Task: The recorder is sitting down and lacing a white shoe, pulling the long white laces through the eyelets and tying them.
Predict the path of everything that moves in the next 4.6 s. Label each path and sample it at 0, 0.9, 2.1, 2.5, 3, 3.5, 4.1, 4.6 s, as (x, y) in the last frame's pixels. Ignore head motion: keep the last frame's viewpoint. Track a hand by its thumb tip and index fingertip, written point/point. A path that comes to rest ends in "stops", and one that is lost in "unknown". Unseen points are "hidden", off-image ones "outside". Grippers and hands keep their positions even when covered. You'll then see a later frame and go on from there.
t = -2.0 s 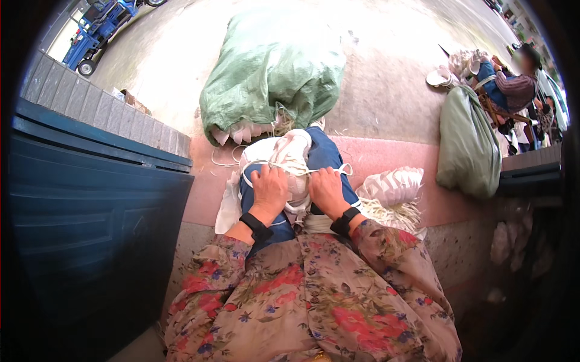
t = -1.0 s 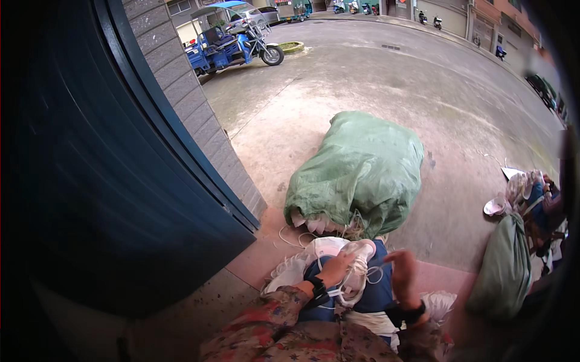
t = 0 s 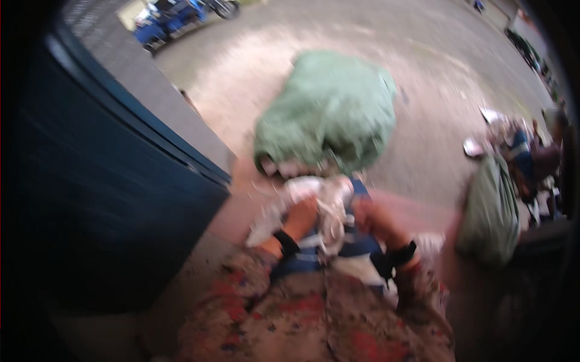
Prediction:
white shoe upper: (333, 213) (336, 218) (333, 216) (331, 215) (334, 213) (334, 213) (259, 236) (259, 236)
white shoelace: (335, 213) (382, 204) (337, 219) (331, 216) (336, 215) (335, 213) (343, 207) (332, 212)
left hand: (314, 206)/(314, 202) (358, 221)/(362, 215) (312, 222)/(311, 222) (315, 219)/(311, 219) (326, 222)/(323, 222) (321, 221)/(321, 218) (342, 197)/(339, 196) (285, 190)/(285, 188)
right hand: (363, 207)/(358, 212) (439, 176)/(431, 173) (350, 230)/(351, 232) (343, 229)/(344, 231) (342, 229)/(344, 229) (342, 227)/(343, 223) (347, 195)/(348, 198) (373, 221)/(374, 216)

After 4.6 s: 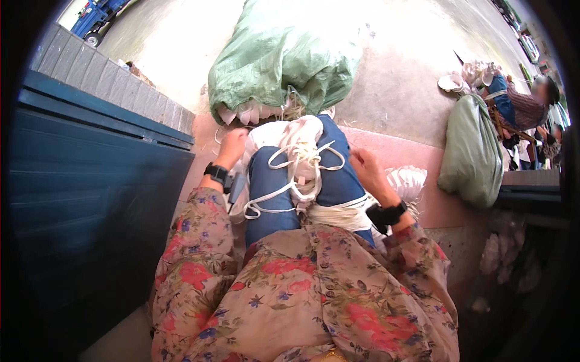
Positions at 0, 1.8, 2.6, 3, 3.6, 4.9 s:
white shoelace: hidden hidden hidden hidden (340, 185) (313, 146)
left hand: (248, 137)/(249, 135) (289, 200)/(291, 181) (295, 200)/(299, 190) (301, 198)/(302, 195) (339, 201)/(340, 188) (306, 149)/(302, 146)
right hand: (352, 159)/(352, 153) (331, 127)/(325, 122) (328, 177)/(321, 179) (351, 199)/(349, 195) (344, 191)/(347, 190) (322, 146)/(320, 146)

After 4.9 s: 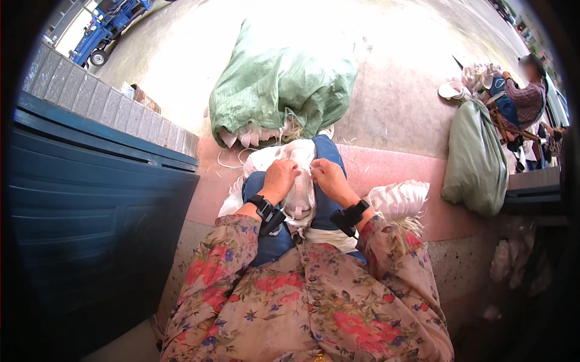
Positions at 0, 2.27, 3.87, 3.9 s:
left hand: (299, 172)/(295, 169) (96, 177)/(99, 177) (300, 169)/(303, 170) (300, 169)/(303, 170)
right hand: (313, 169)/(313, 169) (498, 187)/(497, 178) (313, 172)/(315, 175) (313, 171)/(315, 174)

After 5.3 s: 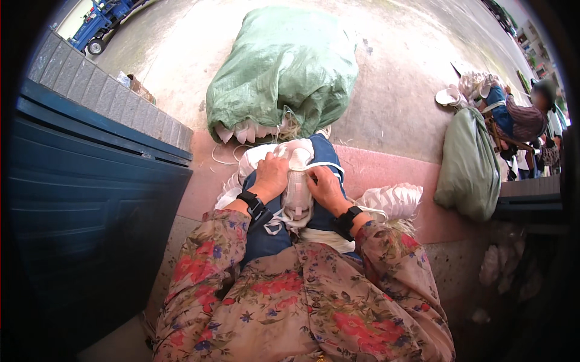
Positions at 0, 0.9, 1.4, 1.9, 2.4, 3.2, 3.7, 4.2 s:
white shoelace: (301, 168) (301, 169) (302, 168) (306, 176) (305, 175) (315, 170) (365, 164) (353, 145)
left hand: (285, 169)/(283, 168) (282, 180)/(279, 172) (283, 177)/(283, 171) (297, 199)/(301, 195) (300, 179)/(299, 174) (287, 168)/(288, 165) (281, 163)/(280, 162) (309, 169)/(306, 165)
right hand: (310, 179)/(308, 175) (292, 175)/(296, 176) (291, 179)/(291, 177) (316, 207)/(318, 206) (311, 177)/(304, 174) (325, 148)/(316, 149) unknown

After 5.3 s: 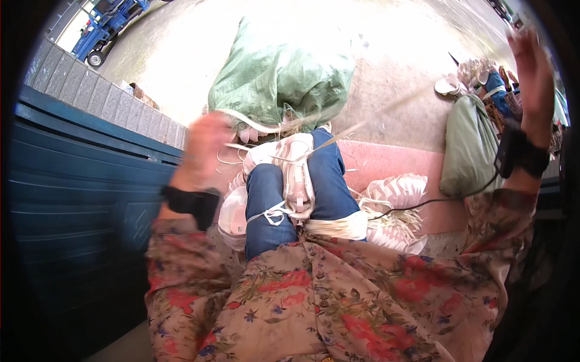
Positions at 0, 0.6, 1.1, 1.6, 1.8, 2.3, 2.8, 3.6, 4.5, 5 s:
white shoelace: (313, 151) (304, 162) (302, 163) (298, 165) (301, 164) (302, 166) (312, 153) (351, 160) (299, 163) (293, 166)
left hand: (222, 123)/(224, 129) (233, 151)/(237, 153) (285, 171)/(286, 168) (283, 168)/(280, 171) (289, 168)/(285, 169) (288, 178)/(285, 175) (297, 156)/(295, 151) (309, 162)/(310, 155) (291, 164)/(290, 163) (276, 168)/(275, 168)
right hand: (539, 66)/(532, 57) (333, 173)/(330, 174) (317, 170)/(317, 171) (312, 169)/(316, 171) (312, 169)/(318, 170) (312, 176)/(317, 176) (313, 170)/(311, 169) (553, 115)/(543, 123) (299, 174)/(298, 172) (297, 178)/(299, 178)

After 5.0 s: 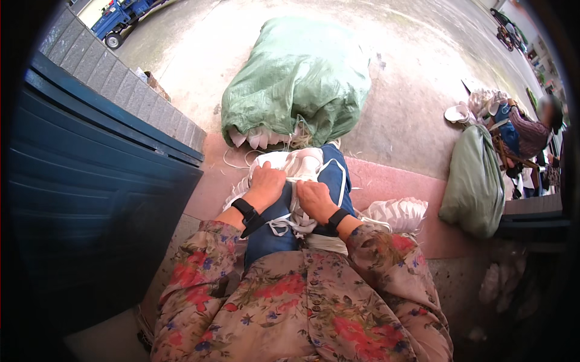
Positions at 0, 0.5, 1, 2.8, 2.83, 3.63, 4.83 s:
white shoelace: (297, 180) (342, 178) (352, 169) (305, 183) stops
left hand: (280, 180)/(279, 180) (297, 171)/(297, 171) (309, 179)/(308, 176) (148, 133)/(154, 135) (138, 138)/(145, 140) (289, 193)/(288, 195) (291, 187)/(286, 190)

